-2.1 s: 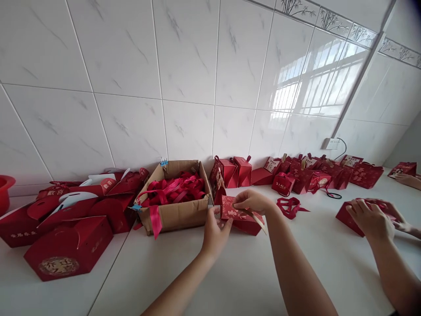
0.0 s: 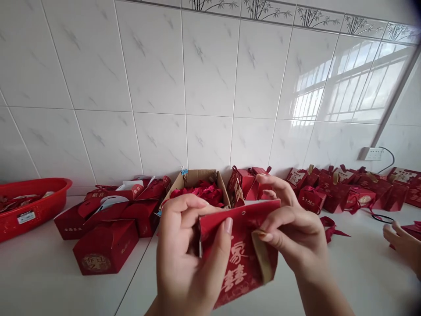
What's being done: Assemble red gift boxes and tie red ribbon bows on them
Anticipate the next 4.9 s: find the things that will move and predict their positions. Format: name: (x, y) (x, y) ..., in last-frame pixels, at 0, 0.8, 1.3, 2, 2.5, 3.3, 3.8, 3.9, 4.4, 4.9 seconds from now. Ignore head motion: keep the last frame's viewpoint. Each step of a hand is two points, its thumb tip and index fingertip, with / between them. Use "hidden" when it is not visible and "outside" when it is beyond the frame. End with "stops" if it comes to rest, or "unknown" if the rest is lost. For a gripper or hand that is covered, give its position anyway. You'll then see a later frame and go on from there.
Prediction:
red gift box with gold characters: (240, 253) (234, 236) (237, 238) (234, 246) (228, 251) (206, 232) (221, 245) (226, 247) (244, 279) (239, 271)
gold strap handle: (262, 257) (248, 250) (262, 252) (254, 260) (234, 258) (214, 217) (238, 212) (251, 213) (268, 251) (257, 236)
left hand: (227, 220)/(208, 206) (230, 238)/(214, 225) (230, 240)/(217, 228) (245, 236)/(238, 238) (228, 225)/(222, 234) (200, 201)/(192, 215) (215, 219)/(206, 229) (218, 227)/(210, 236) (229, 275)/(235, 289) (226, 263)/(229, 278)
right hand: (258, 228)/(264, 236) (251, 232)/(253, 234) (251, 221)/(260, 202) (247, 235)/(265, 239) (239, 222)/(243, 228) (223, 223)/(227, 230) (261, 208)/(271, 205) (269, 209)/(297, 204) (271, 218)/(266, 213) (255, 211)/(247, 203)

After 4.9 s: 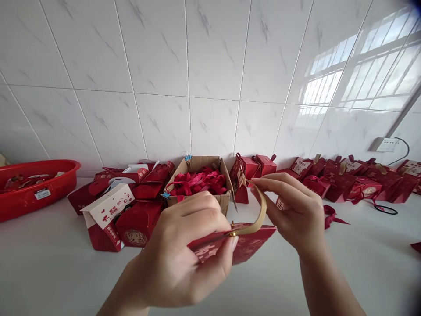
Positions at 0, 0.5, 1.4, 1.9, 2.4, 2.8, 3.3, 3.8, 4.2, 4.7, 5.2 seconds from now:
red gift box with gold characters: (242, 245) (243, 246) (246, 257) (248, 256) (237, 268) (250, 229) (250, 189) (248, 196) (245, 200) (239, 220) (236, 228)
gold strap handle: (261, 215) (275, 240) (279, 240) (281, 243) (269, 235) (277, 232) (278, 265) (274, 249) (277, 249) (270, 237) (259, 217)
left hand: (229, 238)/(232, 251) (235, 239)/(241, 255) (236, 245)/(239, 256) (235, 240)/(240, 250) (234, 220)/(242, 213) (234, 222)/(244, 220) (235, 233)/(254, 222) (226, 221)/(253, 220) (233, 221)/(257, 225) (226, 218)/(250, 218) (233, 213)/(243, 209)
right hand: (259, 193)/(252, 185) (263, 227)/(253, 217) (260, 231)/(251, 232) (262, 238)/(255, 239) (253, 236)/(249, 221) (242, 230)/(246, 220) (257, 230)/(249, 238) (260, 223)/(248, 225) (257, 223)/(249, 220) (251, 223)/(238, 216) (238, 217)/(232, 215)

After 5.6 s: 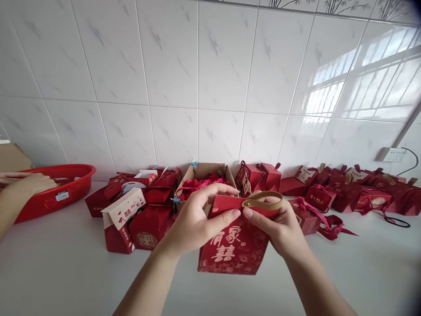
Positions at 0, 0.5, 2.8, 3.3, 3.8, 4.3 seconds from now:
red gift box with gold characters: (235, 237) (238, 235) (282, 198) (269, 195) (263, 189) (264, 192)
gold strap handle: (264, 201) (262, 200) (283, 170) (275, 178) (268, 173) (269, 175)
open cardboard box: (206, 183) (206, 183) (206, 183) (206, 183) (206, 183) (213, 189)
left hand: (240, 210)/(238, 198) (244, 213)/(254, 205) unknown
right hand: (243, 211)/(244, 212) (253, 202)/(255, 191) (288, 191)/(288, 194) (268, 200)/(271, 198) (266, 197)/(269, 195) (226, 216)/(221, 205)

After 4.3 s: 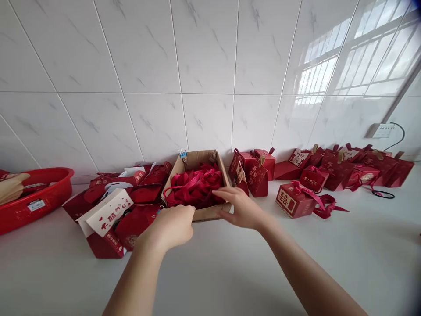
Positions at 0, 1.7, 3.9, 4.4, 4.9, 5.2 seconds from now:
open cardboard box: (197, 187) (196, 189) (195, 190) (193, 197) (192, 199) (191, 191)
bunch of red ribbons: (196, 186) hidden (197, 199) (196, 202) (198, 200) (204, 193)
red strap handle with gold stud: hidden hidden hidden (215, 205) (218, 203) (231, 185)
right hand: (220, 209)/(214, 199) (227, 251)/(218, 243) (221, 207)/(220, 205) (218, 206)/(220, 208) (223, 203)/(217, 204) (238, 184)/(241, 185)

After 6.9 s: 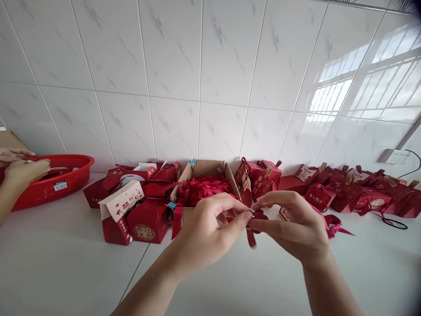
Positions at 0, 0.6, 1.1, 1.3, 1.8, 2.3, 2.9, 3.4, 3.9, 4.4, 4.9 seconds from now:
red strap handle with gold stud: (252, 226) (255, 228) (242, 222) (242, 221) (247, 213) (257, 225) (237, 213) (234, 212) (246, 202) (239, 215) (248, 213)
red and cream gift box with wedding couple picture: (121, 212) (121, 212) (121, 212) (121, 212) (121, 212) (121, 212) (121, 212) (121, 212) (118, 209) (157, 186) (212, 198)
left hand: (253, 212)/(257, 219) (248, 216)/(247, 225) (244, 216)/(241, 224) (245, 216)/(243, 223) (246, 203)/(245, 208) (244, 203)/(245, 210) (240, 201)/(243, 206) (224, 195)/(223, 180) (122, 187)/(113, 188) (155, 163)/(127, 143) (209, 178)/(196, 173)
right hand: (256, 219)/(249, 226) (244, 222)/(249, 214) (244, 230)/(238, 219) (247, 227)/(238, 216) (249, 214)/(244, 214) (253, 212)/(247, 211) (247, 211)/(244, 211) (245, 216)/(245, 216) (252, 212)/(252, 207) (250, 216)/(251, 218) (253, 208)/(253, 210)

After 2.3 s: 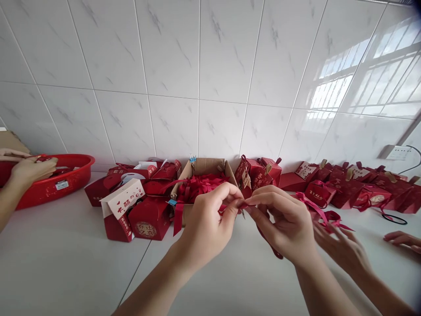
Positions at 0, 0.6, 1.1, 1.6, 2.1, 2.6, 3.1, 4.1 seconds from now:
red strap handle with gold stud: (255, 219) (235, 208) (233, 208) (245, 197) (237, 210) (247, 208) (246, 192) (259, 213)
red and cream gift box with wedding couple picture: (121, 209) (121, 209) (121, 209) (119, 207) (154, 182) (211, 193) (236, 209) (242, 205)
left hand: (243, 199)/(244, 206) (239, 197)/(241, 202) (223, 191)/(222, 176) (122, 185)/(113, 187) (154, 160)/(126, 140) (207, 175)/(195, 169) (232, 186)/(220, 184) (235, 206)/(245, 200)
right hand: (252, 208)/(245, 206) (246, 207)/(243, 207) (244, 212)/(243, 211) (250, 207)/(251, 202) (249, 212)/(249, 213) (251, 204)/(251, 206) (249, 195)/(250, 198) (256, 209)/(261, 213)

